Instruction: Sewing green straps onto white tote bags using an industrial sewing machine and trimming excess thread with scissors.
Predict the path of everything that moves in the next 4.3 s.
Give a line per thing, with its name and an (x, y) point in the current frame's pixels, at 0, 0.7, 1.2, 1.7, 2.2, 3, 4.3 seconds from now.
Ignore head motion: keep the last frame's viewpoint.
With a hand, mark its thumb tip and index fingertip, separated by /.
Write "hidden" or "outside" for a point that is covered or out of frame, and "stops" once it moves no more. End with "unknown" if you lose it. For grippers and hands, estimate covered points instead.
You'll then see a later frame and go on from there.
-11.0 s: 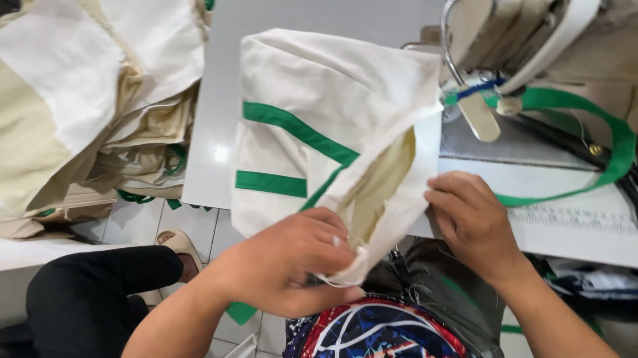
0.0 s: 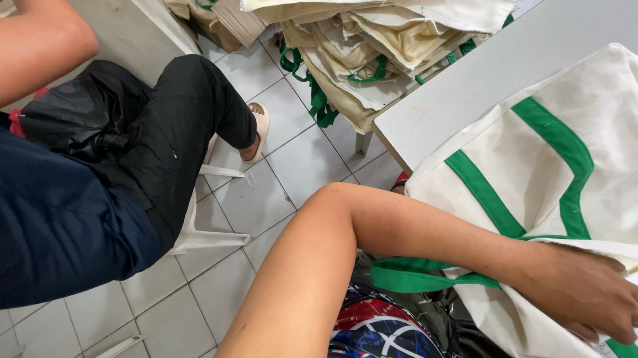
white tote bag with green straps: (543, 194) (542, 194) (556, 195) (565, 203) (576, 211) (606, 209) outside
left hand: (594, 333)/(606, 328) (603, 333)/(616, 322) (603, 340)/(616, 322) (598, 336)/(631, 327) (614, 344)/(633, 332) outside outside

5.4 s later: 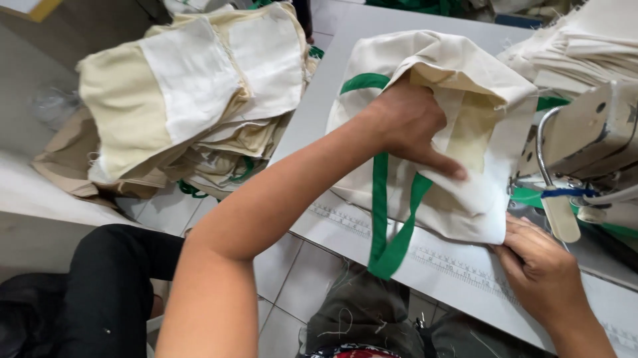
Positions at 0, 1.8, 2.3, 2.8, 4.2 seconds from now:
white tote bag with green straps: (434, 139) (367, 185) (355, 195) (384, 191) (399, 209)
left hand: (462, 184)/(409, 146) (403, 317)/(393, 293) (389, 317)/(375, 304) (398, 309)/(375, 296) (484, 316)/(467, 309)

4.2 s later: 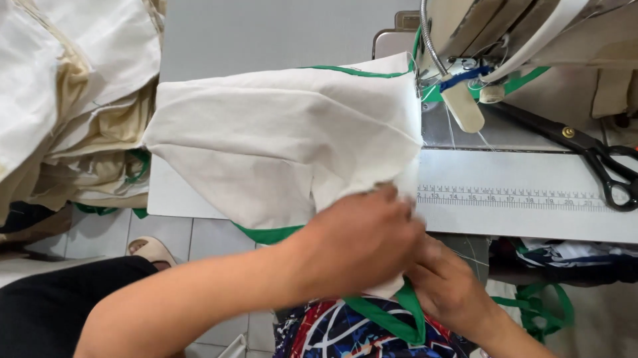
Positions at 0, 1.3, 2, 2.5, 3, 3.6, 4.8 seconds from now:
white tote bag with green straps: (304, 159) (301, 141) (301, 139) (300, 138) (293, 130) (296, 114) (287, 111)
left hand: (410, 241)/(395, 239) (394, 145)/(413, 134) (401, 151)/(398, 159) (399, 178)/(403, 170) (404, 160)/(416, 133) (397, 166)/(392, 152) (409, 168)/(394, 138)
right hand: (404, 276)/(400, 262) (398, 260)/(399, 259) (399, 258)/(397, 258) (404, 259)/(400, 257) (405, 247)/(405, 243) (405, 227)/(400, 221) (407, 224)/(405, 224)

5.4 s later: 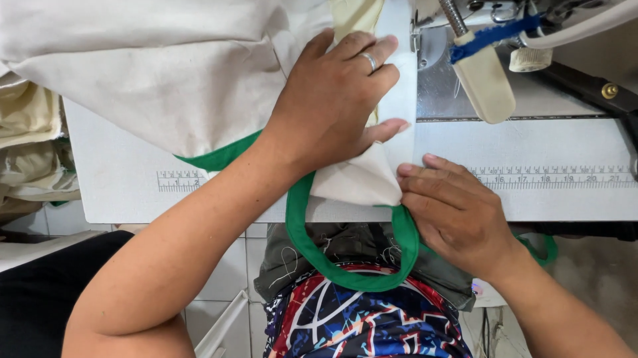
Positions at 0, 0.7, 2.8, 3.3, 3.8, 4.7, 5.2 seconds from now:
white tote bag with green straps: (229, 75) (236, 70) hidden (151, 35) (251, 141) (280, 115) (293, 104)
left hand: (403, 125)/(386, 80) (386, 108)/(403, 90) unknown
right hand: (405, 198)/(402, 201) (412, 158)/(404, 158) (352, 241)/(356, 158) unknown

